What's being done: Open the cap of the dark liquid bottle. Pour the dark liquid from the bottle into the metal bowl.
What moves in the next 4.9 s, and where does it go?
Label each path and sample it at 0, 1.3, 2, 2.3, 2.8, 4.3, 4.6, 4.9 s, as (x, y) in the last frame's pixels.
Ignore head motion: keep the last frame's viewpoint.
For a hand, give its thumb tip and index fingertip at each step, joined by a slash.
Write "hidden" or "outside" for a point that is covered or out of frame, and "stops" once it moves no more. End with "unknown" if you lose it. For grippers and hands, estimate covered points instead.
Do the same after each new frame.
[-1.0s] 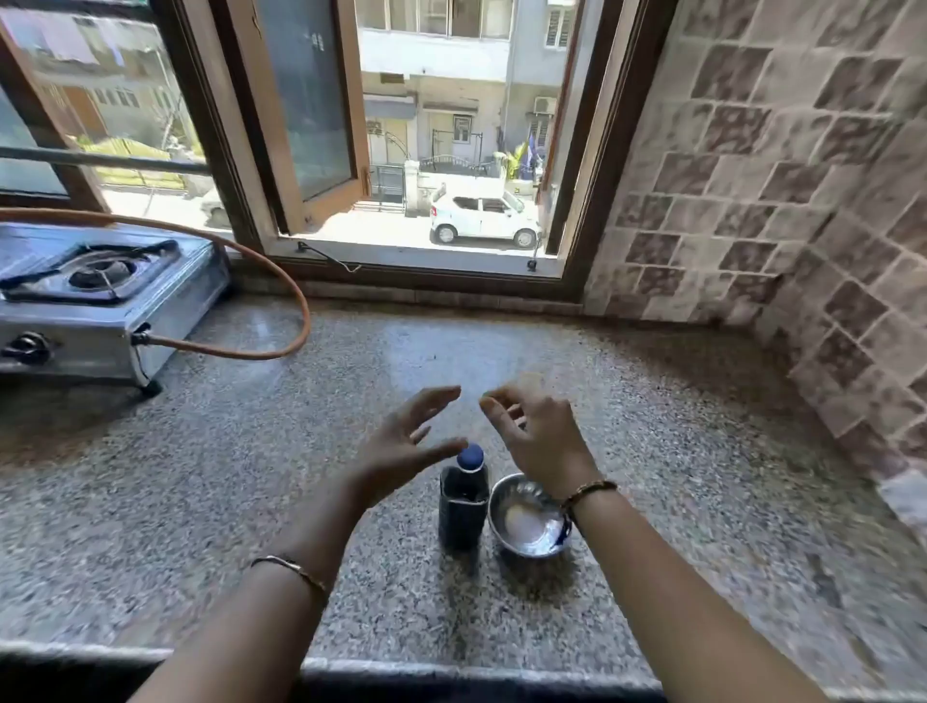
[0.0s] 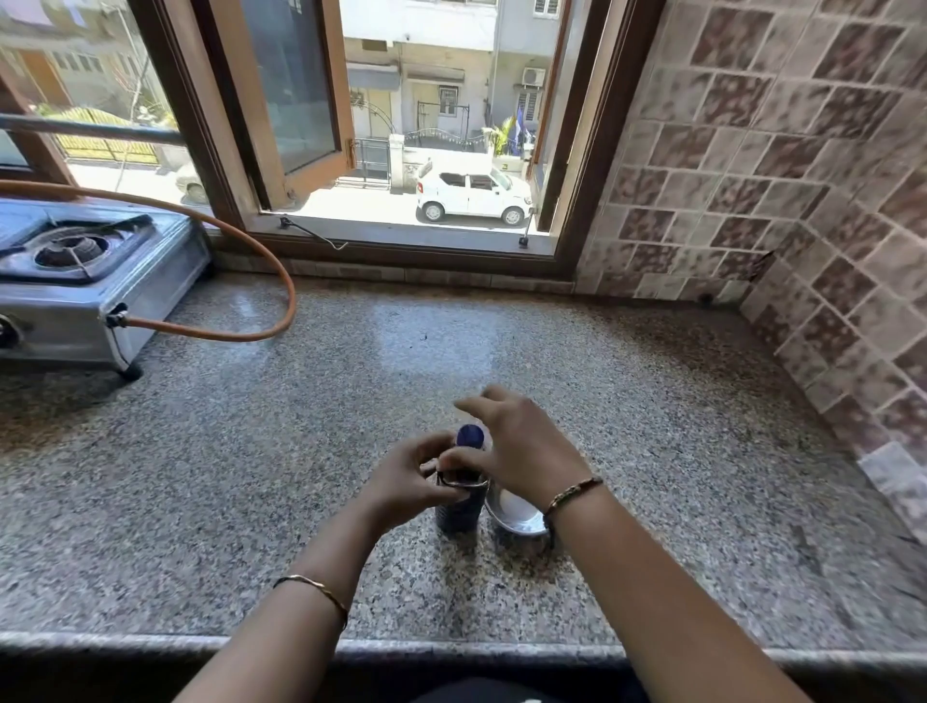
dark liquid bottle: (461, 493) (457, 466) (456, 486) (456, 490) stops
left hand: (463, 498)/(469, 453) (471, 502)/(468, 459) (442, 502)/(440, 475) (446, 501)/(438, 480) (433, 503)/(441, 483) (431, 509)/(440, 487) stops
right hand: (450, 452)/(455, 408) (549, 513)/(555, 496) (547, 513)/(550, 494) stops

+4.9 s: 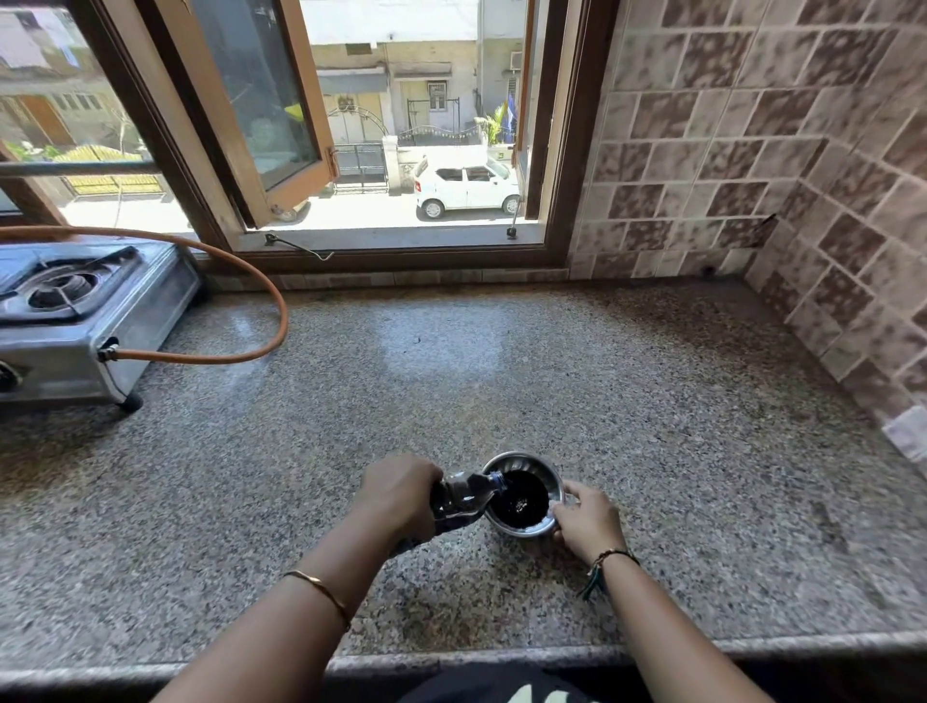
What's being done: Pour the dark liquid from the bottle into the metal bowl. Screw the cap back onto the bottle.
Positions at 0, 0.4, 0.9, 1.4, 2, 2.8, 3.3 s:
dark liquid bottle: (450, 503) (449, 501) (449, 503) (450, 503) (456, 499) (453, 472) (443, 483)
blue bottle cap: hidden hidden hidden hidden (601, 505) (467, 412) (442, 425)
left hand: (426, 523)/(435, 492) (425, 520)/(432, 491) (426, 526)/(432, 493) (426, 523)/(432, 490) (440, 514)/(441, 488) (465, 500)/(462, 455) (467, 493)/(460, 442)
right hand: (550, 508)/(551, 488) (549, 507)/(550, 489) (549, 506)/(551, 488) (550, 507)/(548, 491) (584, 510)/(584, 493) (474, 426)/(452, 401) (432, 428)/(451, 423)

